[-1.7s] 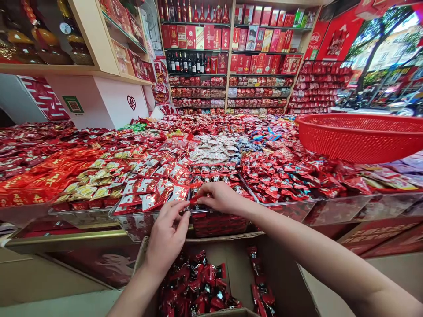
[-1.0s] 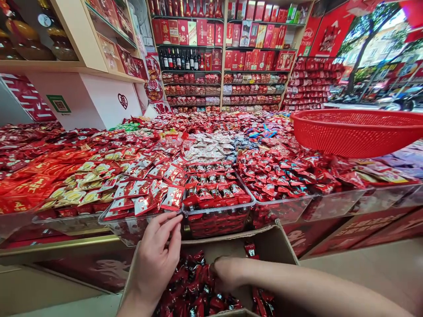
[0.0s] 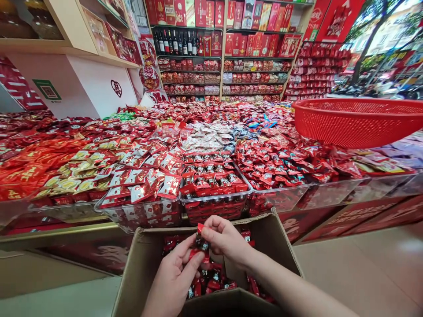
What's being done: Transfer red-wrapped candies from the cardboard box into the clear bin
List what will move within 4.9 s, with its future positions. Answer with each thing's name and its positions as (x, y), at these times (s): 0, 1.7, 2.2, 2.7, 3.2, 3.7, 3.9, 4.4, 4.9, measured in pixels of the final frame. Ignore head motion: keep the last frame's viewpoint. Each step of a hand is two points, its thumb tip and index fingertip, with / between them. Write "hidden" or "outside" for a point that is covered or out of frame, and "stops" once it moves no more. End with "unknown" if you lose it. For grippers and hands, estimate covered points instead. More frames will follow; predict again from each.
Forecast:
red and black wrapped candy: (202, 240) (190, 216) (215, 167) (212, 169) hidden hidden hidden hidden hidden
red and black wrapped candy: (197, 256) (187, 237) (192, 239) (198, 242) (204, 245) (205, 241) (207, 241) (209, 234) (209, 246)
left hand: (204, 251)/(202, 234) (203, 238)/(205, 236) unknown
right hand: (200, 233)/(208, 234) (190, 200)/(198, 209) (214, 170)/(216, 173) (211, 171)/(211, 172) (196, 229)/(205, 235) (215, 229)/(205, 222) (210, 224)/(216, 236) (221, 216)/(217, 228) (210, 254)/(207, 236)

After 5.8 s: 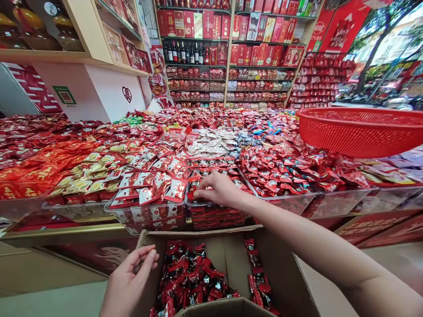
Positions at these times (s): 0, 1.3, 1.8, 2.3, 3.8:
red and black wrapped candy: hidden hidden hidden (200, 247) (219, 235)
right hand: (193, 195)/(198, 197) (197, 276)/(196, 279) unknown

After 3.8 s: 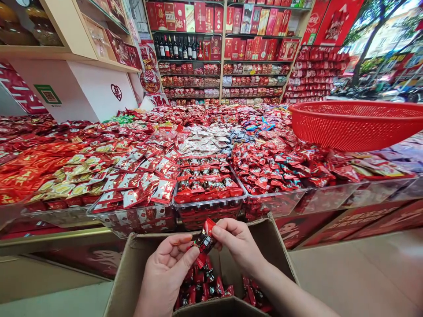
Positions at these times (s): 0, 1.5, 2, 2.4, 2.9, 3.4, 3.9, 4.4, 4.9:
red and black wrapped candy: (205, 238) (192, 193) (194, 193) (194, 194) (196, 195) hidden hidden hidden hidden
red and black wrapped candy: hidden hidden hidden hidden hidden hidden (193, 253) (199, 242) (194, 248)
left hand: (198, 248)/(190, 234) (185, 192)/(189, 187) (186, 194)/(189, 188) (186, 194)/(190, 192) (175, 203)/(178, 194) (178, 253)/(184, 244) (187, 243)/(187, 238) (183, 232)/(192, 241) (189, 241)/(184, 226)
right hand: (213, 229)/(216, 241) (198, 194)/(201, 195) (201, 199)/(201, 194) (202, 197)/(203, 196) (203, 225)/(202, 227) (208, 295)/(202, 283) (196, 244)/(201, 254) (210, 245)/(203, 247) (202, 247)/(204, 241)

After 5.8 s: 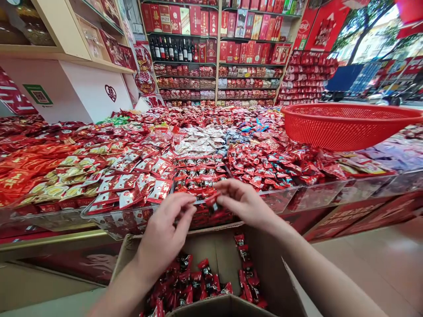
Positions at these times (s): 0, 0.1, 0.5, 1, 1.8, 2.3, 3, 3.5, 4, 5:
red and black wrapped candy: (213, 203) (216, 177) (204, 189) (204, 193) hidden hidden hidden hidden hidden hidden
red and black wrapped candy: hidden hidden hidden hidden hidden (182, 264) (183, 255) (186, 254) (189, 253) (201, 248)
left hand: (194, 214)/(199, 203) (193, 193)/(196, 182) (192, 189)/(197, 189) (194, 191)/(200, 190) (187, 236)/(194, 227) (181, 262)/(182, 251) (176, 253)/(174, 256) unknown
right hand: (217, 201)/(212, 191) (220, 177)/(216, 172) (213, 188)/(209, 189) (212, 190)/(216, 197) (201, 291)/(199, 279) (198, 284)/(197, 271) (213, 200)/(208, 192) (223, 163)/(219, 165) (213, 176)/(212, 181) (201, 256)/(197, 247)

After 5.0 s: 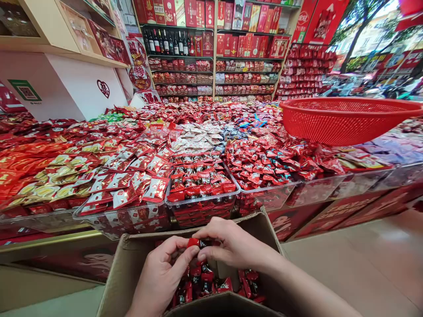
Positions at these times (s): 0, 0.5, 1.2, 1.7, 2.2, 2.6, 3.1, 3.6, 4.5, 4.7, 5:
red and black wrapped candy: (198, 247) (203, 185) (200, 189) (202, 188) (205, 188) (203, 187) (195, 190) hidden hidden hidden hidden
left hand: (198, 250)/(199, 252) (192, 189)/(195, 184) (193, 191)/(197, 188) (201, 192)/(203, 189) (205, 187)/(200, 197) (202, 186)/(202, 192) (178, 181)/(179, 181) (159, 217)/(161, 211) (176, 233)/(179, 227) (178, 241)/(181, 235) (184, 256)/(189, 251)
right hand: (198, 256)/(194, 246) (211, 186)/(209, 180) (208, 189)/(211, 194) (203, 189)/(206, 191) (208, 185)/(212, 192) (206, 188)/(210, 193) (208, 175)/(208, 179) (193, 167)/(192, 170) (189, 171)/(192, 173) (198, 167)/(198, 169) (212, 170)/(211, 171)

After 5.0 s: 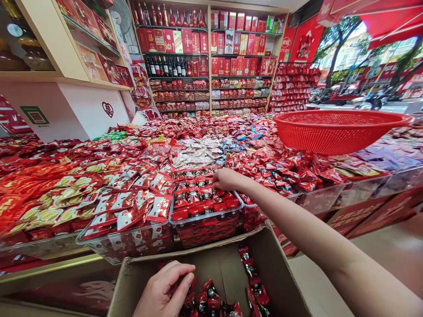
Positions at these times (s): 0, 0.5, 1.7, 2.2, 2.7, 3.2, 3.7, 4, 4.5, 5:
red and black wrapped candy: hidden hidden hidden hidden (204, 255) (208, 260) (212, 253) (213, 253) (200, 200) (200, 207)
left hand: (191, 279)/(196, 273) (196, 282)/(201, 281) unknown
right hand: (215, 185)/(214, 185) (208, 195)/(207, 190) (222, 284)/(227, 288) unknown

